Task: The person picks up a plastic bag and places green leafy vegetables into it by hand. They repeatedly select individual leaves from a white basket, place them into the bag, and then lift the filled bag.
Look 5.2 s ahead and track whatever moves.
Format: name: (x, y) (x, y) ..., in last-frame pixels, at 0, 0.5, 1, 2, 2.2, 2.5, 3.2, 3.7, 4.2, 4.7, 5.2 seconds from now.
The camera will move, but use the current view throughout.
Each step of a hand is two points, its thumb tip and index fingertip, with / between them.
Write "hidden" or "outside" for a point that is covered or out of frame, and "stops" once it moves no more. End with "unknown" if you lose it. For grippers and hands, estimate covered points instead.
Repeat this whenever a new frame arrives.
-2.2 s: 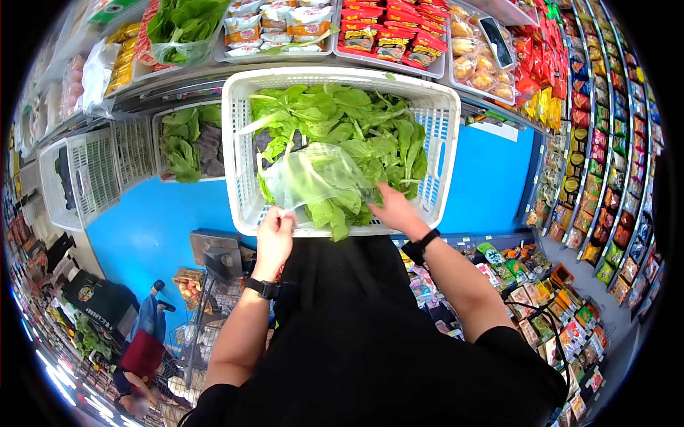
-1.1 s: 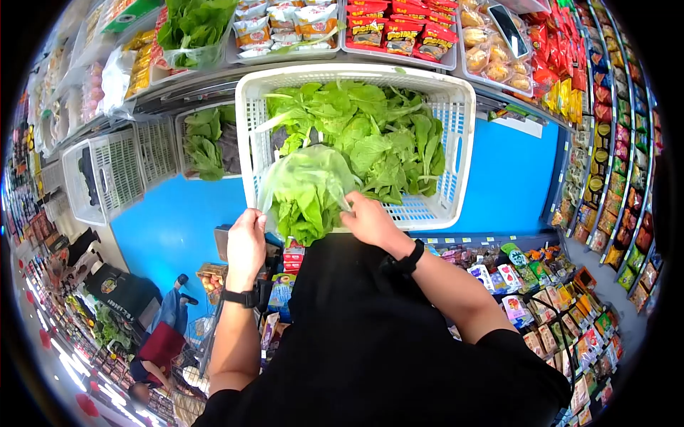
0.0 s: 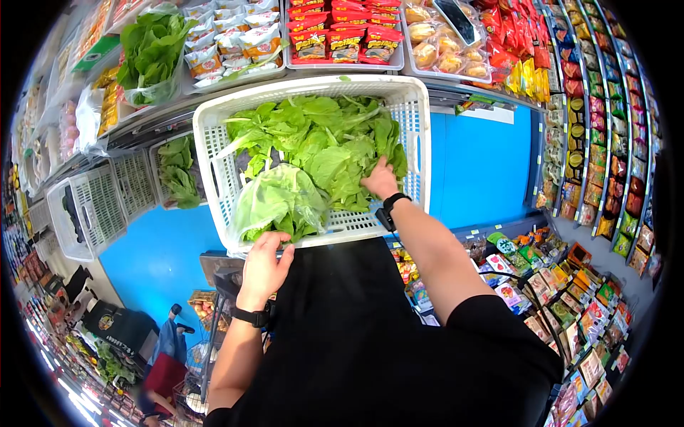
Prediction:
leafy bok choy stalk: hidden hidden hidden hidden hidden hidden hidden hidden (369, 118) (326, 141) (316, 148)
left hand: (290, 246)/(286, 236) (306, 242)/(302, 233) (315, 242)/(310, 232) (319, 246)/(313, 236) (321, 244)/(316, 235) (318, 254)/(312, 245) (310, 258)/(304, 247) (310, 260)/(305, 252) (323, 250)/(317, 241) (332, 187)/(331, 182) (325, 203)/(327, 200)
right hand: (364, 177)/(386, 153) (321, 162)/(327, 132) (376, 151)/(374, 136) (363, 195)/(362, 183) (372, 159)/(373, 151) (376, 144)/(371, 133) (379, 142)/(375, 132) (380, 136)/(381, 137) (396, 139)/(399, 125) (354, 175)/(363, 161) (341, 168)/(344, 154)

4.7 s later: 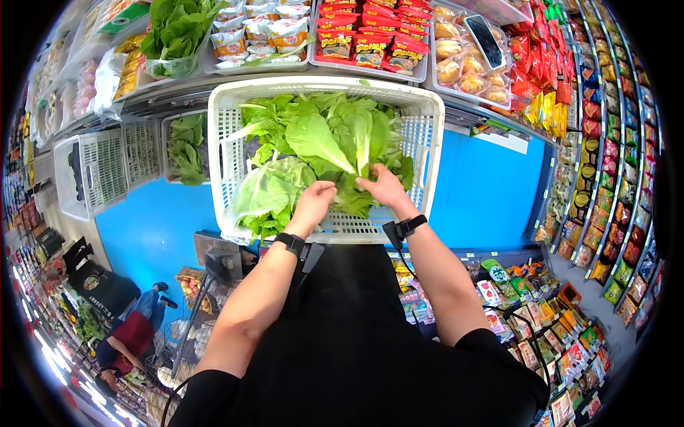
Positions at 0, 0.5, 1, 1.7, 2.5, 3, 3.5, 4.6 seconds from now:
leafy bok choy stalk: (337, 141) (326, 146) (338, 144) (368, 144) (323, 144) (371, 137) (379, 203) (269, 244)
left hand: (335, 187)/(335, 183) (326, 202)/(328, 199) (330, 194)/(328, 188) (354, 200)/(344, 179) (345, 204)/(352, 196) (356, 218)/(350, 207) (319, 243)/(308, 233) (242, 201)/(239, 192)
right hand: (359, 179)/(370, 167) (347, 171)/(353, 157) (349, 185)/(344, 186) (363, 183)/(353, 182) (355, 202)/(356, 187) (394, 188)/(397, 157) (414, 206)/(404, 174) (279, 254)/(281, 239)

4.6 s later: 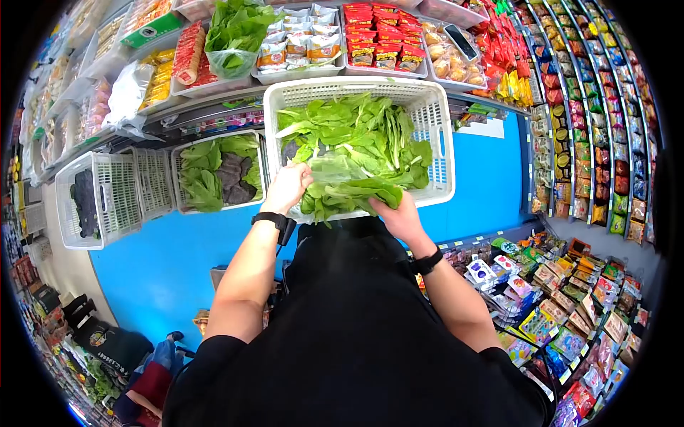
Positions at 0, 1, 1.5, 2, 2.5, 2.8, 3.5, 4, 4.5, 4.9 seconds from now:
clear plastic bag of greens: (333, 179) (323, 183) (319, 183) (323, 183) (325, 181) (336, 177) stops
leafy bok choy stalk: (359, 193) (313, 201) (313, 204) hidden hidden hidden hidden hidden hidden hidden
broad-leaved bok choy stalk: hidden hidden hidden hidden hidden (408, 132) (406, 121) (427, 109) (434, 109) (454, 111)
left hand: (311, 177)/(306, 170) (290, 195)/(286, 187) (290, 208)/(285, 204) (296, 209)/(295, 200) (297, 212)/(289, 201) (299, 204)/(277, 191) (367, 213)/(361, 207) (432, 161)/(416, 149) (420, 159)/(414, 145) (435, 160)/(426, 147)
right hand: (371, 198)/(369, 187) (320, 213)/(317, 206) (328, 206)/(323, 202) (318, 205)/(314, 201) (342, 202)/(339, 192) (412, 159)/(410, 159) (397, 147)/(400, 146) (426, 151)/(416, 148) (429, 144)/(419, 147) (441, 138)/(421, 128)

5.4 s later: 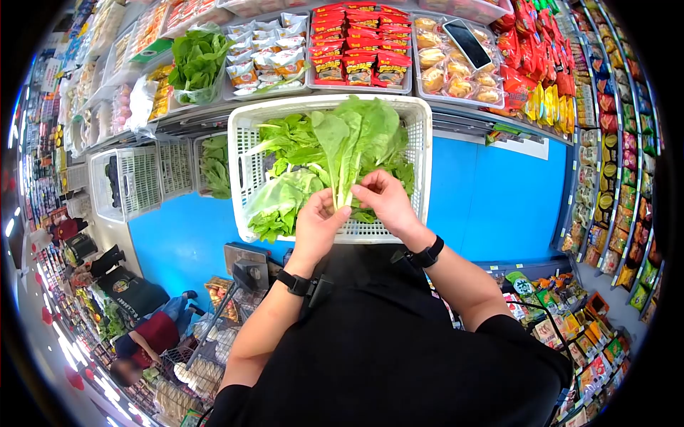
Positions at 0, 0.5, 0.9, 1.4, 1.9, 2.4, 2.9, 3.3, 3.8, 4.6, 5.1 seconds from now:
clear plastic bag of greens: (282, 203) (282, 203) (282, 203) (282, 203) (282, 203) (282, 203) (282, 203) (282, 203) (282, 203) (265, 205) (265, 204)
broad-leaved bok choy stalk: (354, 144) (350, 143) (326, 141) (275, 141) (328, 142) (295, 161) (294, 155) (344, 190) (300, 209) (267, 222) (267, 222)
single green leaf with pale stem: (385, 139) (395, 140) (418, 198) (389, 150) (392, 141) (392, 141) (392, 141) (392, 141) (392, 141) hidden hidden
left hand: (349, 207)/(342, 188) (341, 205)/(341, 192) (329, 198)/(334, 188) (303, 192)/(306, 184) (333, 205)/(333, 194) (325, 208)/(330, 191) (316, 210)/(325, 195) (308, 224)/(324, 222) (241, 228)/(228, 222) (246, 226)/(247, 223) (246, 225)/(244, 212)
right hand: (356, 184)/(360, 179) (346, 199)/(349, 196) (348, 207)/(350, 202) (361, 194)/(366, 194) (344, 166)/(344, 171) (332, 202)/(328, 187) (330, 209)/(329, 194) (355, 183)/(350, 147) (304, 220)/(308, 202) (283, 227)/(289, 217) (277, 229)/(280, 222)

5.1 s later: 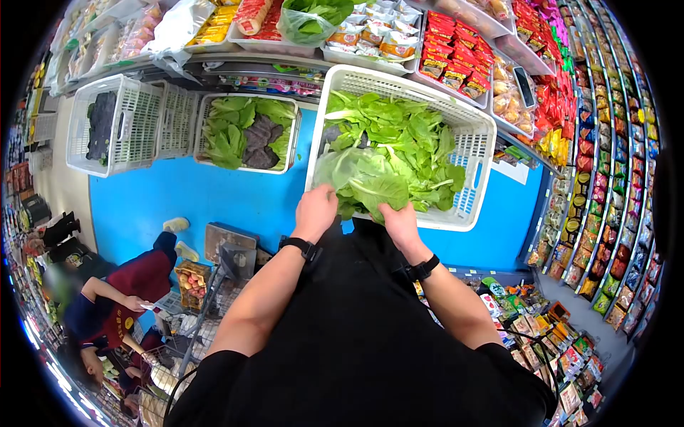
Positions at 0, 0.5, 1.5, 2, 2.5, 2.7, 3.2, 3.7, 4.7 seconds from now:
clear plastic bag of greens: (353, 174) (352, 172) (355, 173) (357, 175) (377, 175) stops
broad-leaved bok choy stalk: (379, 191) (375, 196) (353, 192) (356, 194) hidden hidden hidden hidden hidden
left hand: (333, 193)/(328, 179) (331, 181)/(325, 181) (341, 167)/(339, 169) (332, 193)/(329, 189) (377, 180)/(372, 168) (405, 195)/(402, 184) (436, 205)/(432, 198) (424, 211)/(418, 205) (423, 214)/(417, 207)
right hand: (380, 202)/(378, 194) (376, 206)/(380, 193) (354, 179)/(360, 176) (370, 187)/(373, 180) (412, 192)/(408, 182) (415, 181)/(411, 177) (429, 180)/(424, 175) (433, 182)/(433, 184) (450, 165)/(449, 163)

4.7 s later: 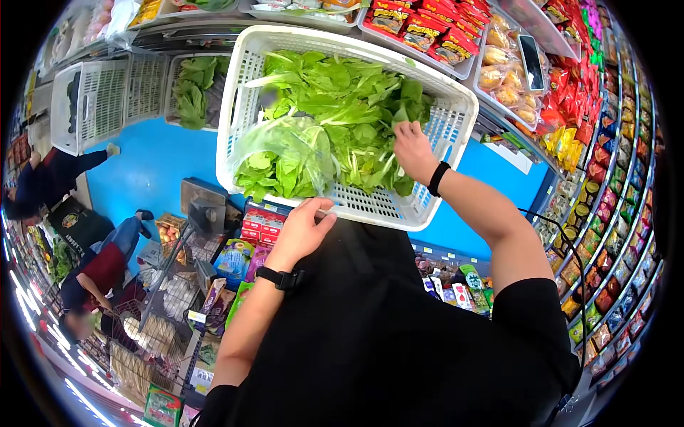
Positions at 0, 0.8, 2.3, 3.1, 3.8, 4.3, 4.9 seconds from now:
right hand: (403, 147)/(403, 144) (386, 155)/(390, 156) (353, 144)/(360, 149) (380, 136)/(403, 136) (395, 148)/(403, 137) (400, 148)/(401, 144) (400, 153)/(402, 143)

